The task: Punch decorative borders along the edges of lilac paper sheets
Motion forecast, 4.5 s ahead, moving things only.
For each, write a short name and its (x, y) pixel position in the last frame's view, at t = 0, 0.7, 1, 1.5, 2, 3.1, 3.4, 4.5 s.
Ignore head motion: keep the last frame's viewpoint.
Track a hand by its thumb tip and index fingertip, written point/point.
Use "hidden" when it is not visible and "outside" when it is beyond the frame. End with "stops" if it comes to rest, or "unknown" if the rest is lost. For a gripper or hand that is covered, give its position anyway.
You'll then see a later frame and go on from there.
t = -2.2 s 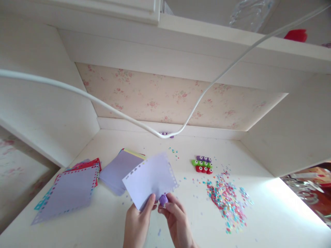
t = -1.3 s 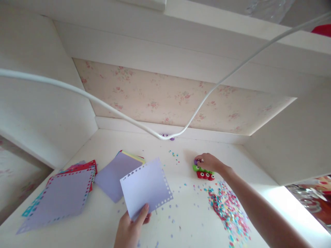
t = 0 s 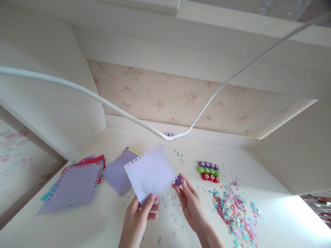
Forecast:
lilac paper sheet with punched edges: (149, 174) (158, 178) (158, 178) (160, 181) (158, 183) (157, 182) (157, 183) (156, 180)
small purple craft punch: (178, 181) (169, 203) (169, 202) (167, 204) hidden (167, 203) (167, 204) (168, 210)
left hand: (155, 192)/(154, 194) (162, 199)/(162, 201) (161, 201)/(161, 203) (162, 204)/(161, 213) (162, 204)/(161, 216) (161, 205)/(162, 214) (161, 205)/(161, 215) (159, 200)/(159, 211)
right hand: (183, 180)/(179, 175) (173, 206)/(169, 196) (173, 206)/(169, 196) (171, 204)/(167, 199) unknown

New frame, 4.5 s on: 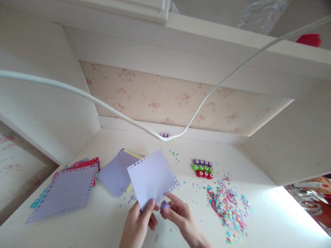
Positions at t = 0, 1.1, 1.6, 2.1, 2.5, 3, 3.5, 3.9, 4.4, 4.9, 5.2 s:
lilac paper sheet with punched edges: (153, 179) (155, 186) (163, 203) (143, 190) (138, 173) (148, 173) (147, 173) (147, 173) (149, 175) (151, 179) (147, 178)
small purple craft punch: (164, 207) (204, 155) (205, 157) (205, 158) stops
small purple craft punch: (168, 135) (168, 135) (168, 135) (169, 137) (162, 169) (154, 195) stops
left hand: (155, 198)/(156, 209) (149, 198)/(149, 209) (146, 205)/(150, 210) (135, 205)/(137, 209) (140, 190)/(142, 194) (150, 192)/(151, 194) (150, 192)/(151, 195) (150, 193)/(151, 198) (152, 195)/(153, 201) (152, 198)/(150, 205) (151, 198)/(152, 198)
right hand: (166, 209)/(161, 201) (206, 156)/(203, 157) (191, 147)/(189, 144) (169, 138)/(170, 137) (171, 174)/(170, 168) (162, 200)/(160, 191) (163, 201)/(161, 191) (162, 201)/(160, 191) (162, 200)/(161, 191) (160, 201)/(158, 192) (161, 200)/(158, 190)

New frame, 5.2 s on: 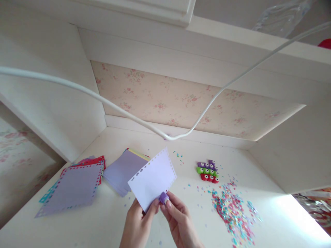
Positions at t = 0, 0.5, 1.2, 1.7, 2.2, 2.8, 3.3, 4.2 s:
lilac paper sheet with punched edges: (153, 179) (153, 180) (153, 182) (153, 182) (150, 178) (153, 179) (145, 179) (138, 175)
small purple craft punch: (163, 198) (164, 200) (167, 200) (167, 200) (163, 204) (210, 160) (206, 160) (206, 160)
small purple craft punch: (169, 137) (169, 137) (169, 137) (169, 137) (169, 137) (169, 137) (169, 137) (174, 146)
left hand: (157, 199)/(158, 200) (158, 202)/(158, 213) (160, 203)/(159, 218) (161, 204)/(160, 220) (157, 199)/(156, 210) (156, 201)/(153, 212) (148, 198)/(146, 207) (143, 196)/(142, 199)
right hand: (167, 202)/(164, 191) (166, 202)/(161, 198) (167, 201)/(162, 200) (166, 202)/(163, 206) (164, 208)/(159, 202) (210, 162)/(209, 156) unknown

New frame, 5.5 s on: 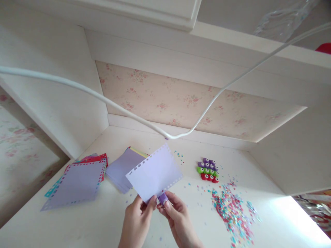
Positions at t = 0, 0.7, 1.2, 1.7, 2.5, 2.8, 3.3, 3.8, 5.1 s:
lilac paper sheet with punched edges: (155, 174) (160, 178) (157, 177) (156, 177) (154, 177) (156, 179) (154, 176) (153, 177) (139, 177)
small purple craft punch: (163, 198) (164, 199) (163, 199) (163, 200) (163, 198) (163, 199) (162, 201) (198, 177) (202, 159)
left hand: (156, 197)/(154, 204) (156, 200)/(156, 210) (160, 202)/(159, 211) (160, 203)/(160, 209) (160, 203)/(159, 210) (161, 205)/(159, 213) (158, 201)/(157, 208) (157, 199)/(156, 207) (142, 197)/(141, 209)
right hand: (166, 203)/(162, 193) (166, 200)/(162, 199) (165, 199)/(160, 200) (164, 201)/(159, 204) (163, 198)/(162, 205) (163, 199)/(162, 209) (161, 204)/(158, 204) (199, 179)/(197, 168) (168, 140)/(169, 138)

